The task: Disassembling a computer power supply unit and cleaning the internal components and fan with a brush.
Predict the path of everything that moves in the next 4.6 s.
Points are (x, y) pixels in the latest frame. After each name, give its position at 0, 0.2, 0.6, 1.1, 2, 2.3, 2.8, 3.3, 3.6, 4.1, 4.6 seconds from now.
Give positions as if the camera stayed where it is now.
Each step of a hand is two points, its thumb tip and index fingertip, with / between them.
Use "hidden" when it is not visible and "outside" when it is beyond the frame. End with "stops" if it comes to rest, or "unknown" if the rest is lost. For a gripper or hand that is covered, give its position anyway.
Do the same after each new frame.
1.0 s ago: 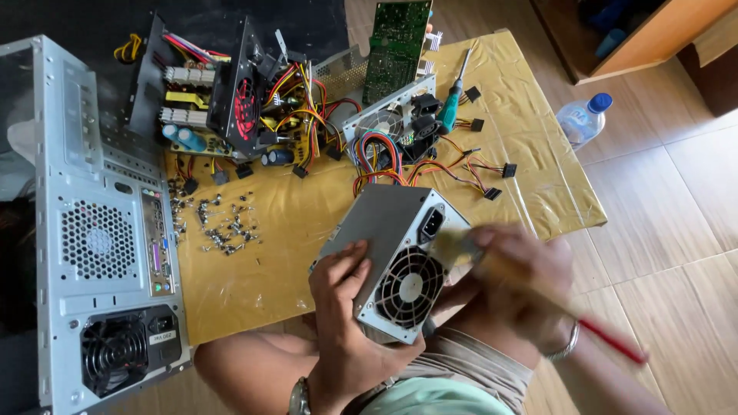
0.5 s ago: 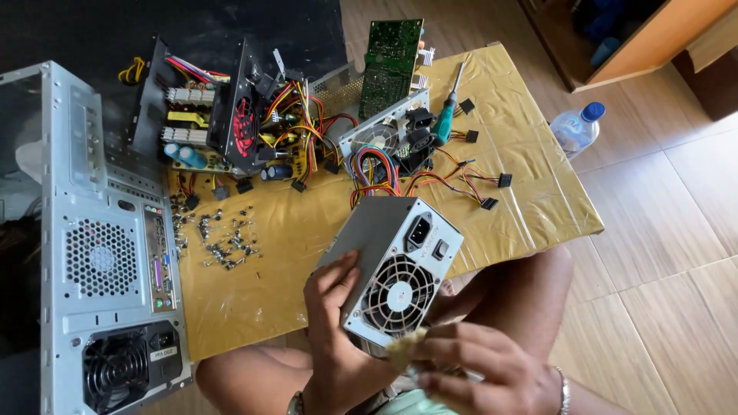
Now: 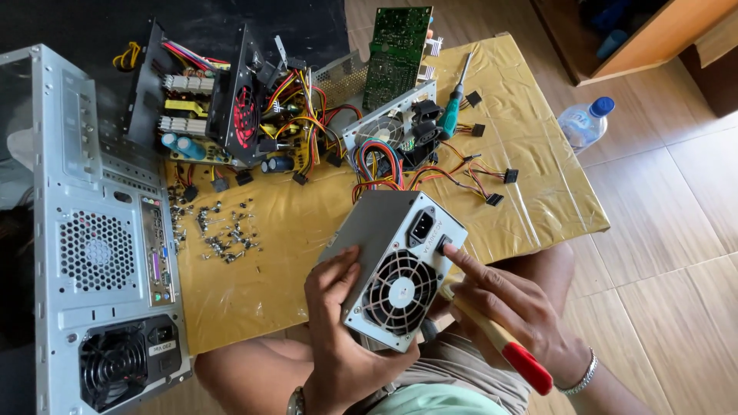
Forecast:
gray metal power supply unit: (390, 267) (392, 272) (392, 269) (392, 271) (360, 259) (354, 267) (370, 285) (367, 297) (380, 290) (394, 277) (386, 279)
wooden paintbrush with red tip: (494, 334) (509, 332) (466, 388) (468, 374) (547, 303) (490, 315) (458, 312) (493, 295) (479, 322) (487, 355) (455, 386)
left hand: (413, 328)/(354, 267) (415, 326)/(358, 270) (412, 326)/(357, 270) (405, 322)/(356, 268) (363, 307)/(292, 265) (315, 317)/(282, 288) (393, 360)/(319, 298) (387, 367)/(277, 281) (434, 354)/(340, 336) (441, 353)/(365, 351) (411, 347)/(334, 324)
right hand: (458, 309)/(458, 295) (467, 315)/(458, 303) (453, 352)/(441, 350) (448, 362)/(424, 330) (480, 278)/(489, 257) (437, 296)/(438, 274) (417, 293)/(407, 271) (442, 272)/(438, 248) (427, 291)/(417, 273) (427, 299)/(419, 283) (421, 356)/(406, 329)

